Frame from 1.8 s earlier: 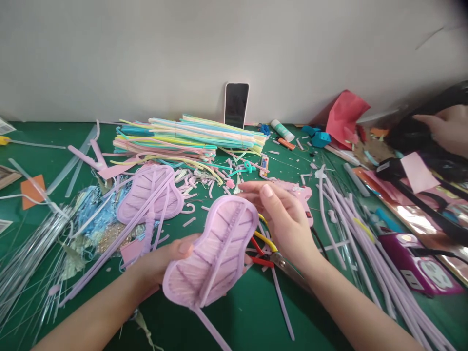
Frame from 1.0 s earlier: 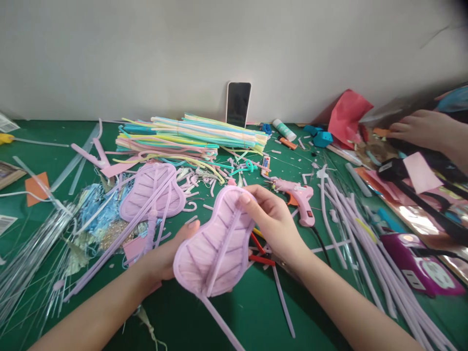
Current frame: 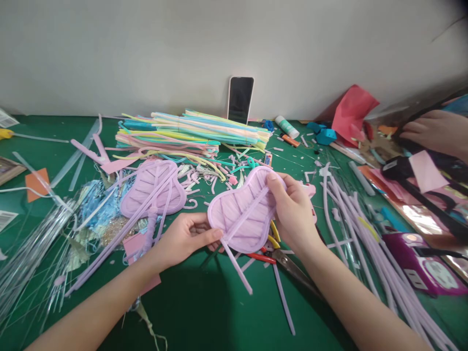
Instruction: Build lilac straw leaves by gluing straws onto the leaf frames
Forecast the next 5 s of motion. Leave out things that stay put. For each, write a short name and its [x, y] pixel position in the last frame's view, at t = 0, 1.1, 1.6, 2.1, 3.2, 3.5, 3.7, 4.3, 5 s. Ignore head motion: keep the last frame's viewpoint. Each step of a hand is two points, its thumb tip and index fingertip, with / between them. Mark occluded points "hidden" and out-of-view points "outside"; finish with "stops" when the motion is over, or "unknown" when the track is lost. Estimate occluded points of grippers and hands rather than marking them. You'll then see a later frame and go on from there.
lilac straw leaf with green stem: [246, 213] [206, 184] [205, 183] [173, 168] [176, 180] [185, 182] [186, 182] [187, 190] [189, 192]
scissors with red and yellow handles: [277, 254] [277, 254] [277, 254] [277, 254] [245, 272] [245, 280] [241, 289] stops
left hand: [226, 233]/[221, 239] [211, 206]/[208, 221] [212, 205]/[213, 212] [188, 195]/[184, 175] [167, 193]/[178, 186] [174, 198]/[184, 192] [179, 199]/[185, 201] [190, 206]/[189, 212] [194, 209]/[203, 208]
right hand: [269, 173]/[264, 178] [216, 218]/[212, 222] [241, 200]/[234, 205] [263, 258]/[260, 259] [237, 277]/[230, 274] [234, 271]/[242, 275] [207, 260]/[211, 261] [194, 223]/[200, 222] [193, 223]/[200, 220]

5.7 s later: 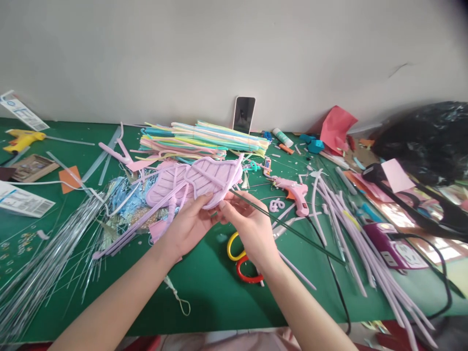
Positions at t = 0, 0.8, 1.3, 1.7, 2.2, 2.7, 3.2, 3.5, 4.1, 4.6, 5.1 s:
lilac straw leaf with green stem: [214, 180] [214, 180] [184, 171] [194, 173] [189, 172] [179, 171] [184, 177] [184, 177] [197, 180] [194, 179] [205, 184]
scissors with red and yellow handles: [252, 255] [252, 255] [271, 276] [273, 277] [332, 275] [280, 253] [265, 225] [261, 225] [267, 224] [267, 224] [263, 223]
left hand: [216, 194]/[222, 195] [217, 195]/[223, 198] [202, 183]/[202, 186] [206, 184]/[209, 183] [210, 189]/[210, 186] [210, 191]/[209, 187] [219, 202]/[217, 201] [220, 202]/[218, 204] [223, 203]/[220, 197] [223, 203]/[220, 200] [217, 199]/[218, 204]
right hand: [219, 202]/[221, 199] [227, 200]/[223, 203] [268, 264]/[278, 243] [267, 281]/[277, 248] [320, 321]/[316, 261] [261, 276]/[272, 236] [268, 231]/[258, 216] [264, 231]/[256, 216] [267, 228]/[259, 213] stops

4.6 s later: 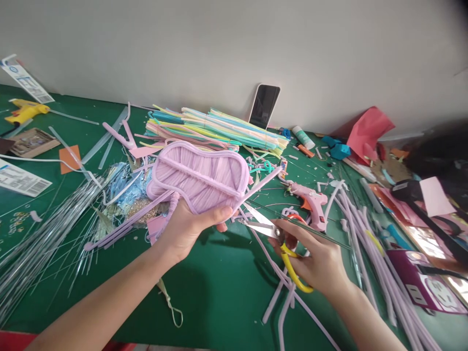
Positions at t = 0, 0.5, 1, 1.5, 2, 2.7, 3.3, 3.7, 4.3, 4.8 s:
lilac straw leaf with green stem: [202, 176] [213, 183] [210, 179] [198, 176] [195, 174] [192, 170] [200, 173] [207, 180] [205, 181] [199, 178]
scissors with red and yellow handles: [280, 237] [276, 236] [273, 243] [268, 241] [267, 238] [280, 241] [275, 250] [298, 263] stops
left hand: [233, 209]/[230, 205] [227, 204]/[226, 209] [222, 206]/[221, 209] [230, 206]/[223, 210] [228, 203]/[223, 205] [226, 200]/[219, 197] [229, 199]/[223, 200] [235, 206]/[232, 195] [236, 211]/[234, 205] [233, 207]/[231, 195]
right hand: [277, 242]/[272, 224] [278, 242]/[272, 223] [270, 250]/[268, 231] [259, 242]/[263, 233] [256, 236]/[265, 242] [266, 238]/[277, 241] [262, 241]/[252, 238] [235, 211]/[232, 210] [239, 208]/[242, 219] [240, 207]/[236, 208]

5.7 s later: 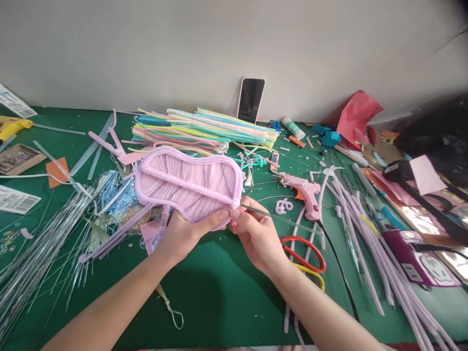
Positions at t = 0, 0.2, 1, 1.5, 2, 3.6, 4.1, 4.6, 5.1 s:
lilac straw leaf with green stem: [190, 185] [189, 184] [182, 183] [184, 184] [188, 184] [212, 192] [238, 251] [232, 246] [235, 250]
left hand: [230, 210]/[224, 214] [228, 209]/[225, 206] [227, 206]/[220, 196] [226, 205]/[220, 197] [227, 208]/[222, 197] [201, 198]/[219, 190] [228, 227]/[235, 212] [230, 217]/[227, 220] [233, 222]/[230, 221]
right hand: [230, 210]/[239, 220] [229, 208]/[234, 216] [232, 202]/[232, 213] [231, 202]/[229, 207] [230, 204]/[230, 210] [265, 183]/[249, 199] [249, 188]/[242, 207] [238, 202]/[239, 214] [232, 209]/[237, 212]

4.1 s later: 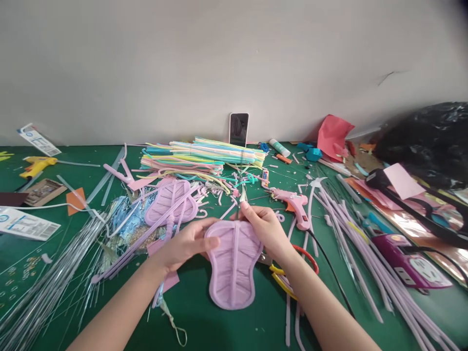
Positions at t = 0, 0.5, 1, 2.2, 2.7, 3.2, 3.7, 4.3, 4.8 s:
lilac straw leaf with green stem: [233, 261] [229, 257] [231, 260] [234, 200] [232, 231] [203, 214] [214, 225] [213, 239] [212, 241]
left hand: [223, 239]/[230, 226] [225, 230]/[224, 234] [228, 235]/[226, 234] [210, 230]/[212, 210] [212, 214]/[221, 221] [197, 202]/[204, 199] [210, 210]/[212, 206] [201, 205]/[196, 217] [198, 205]/[199, 207]
right hand: [239, 204]/[236, 222] [231, 217]/[234, 228] [227, 223]/[232, 226] [260, 191]/[255, 194] [250, 194]/[246, 198] [257, 195]/[249, 197] [212, 185]/[213, 190] [210, 200]/[211, 201] [232, 200]/[231, 196]

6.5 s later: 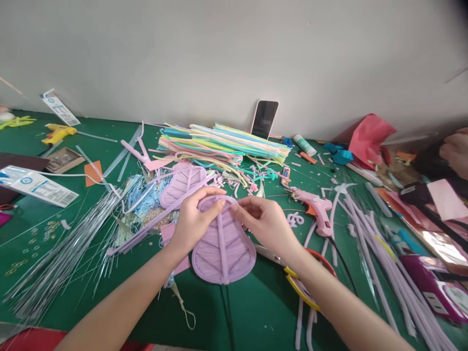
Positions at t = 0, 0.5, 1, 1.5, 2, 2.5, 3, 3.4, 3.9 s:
lilac straw leaf with green stem: [222, 244] [224, 245] [225, 248] [223, 248] [222, 248] [226, 247] [229, 246] [229, 240] [233, 244]
left hand: [224, 199]/[225, 196] [226, 201]/[226, 201] [229, 201]/[227, 204] [228, 200]/[227, 205] [230, 202]/[228, 204] [227, 197]/[225, 200] [224, 200]/[235, 202] [221, 192]/[230, 185] [234, 207]/[232, 192]
right hand: [231, 207]/[232, 210] [234, 208]/[234, 216] [233, 207]/[235, 221] [231, 209]/[236, 222] [231, 209]/[233, 221] [232, 208]/[235, 218] [236, 205]/[233, 214] [241, 200]/[238, 211] [246, 203]/[239, 199]

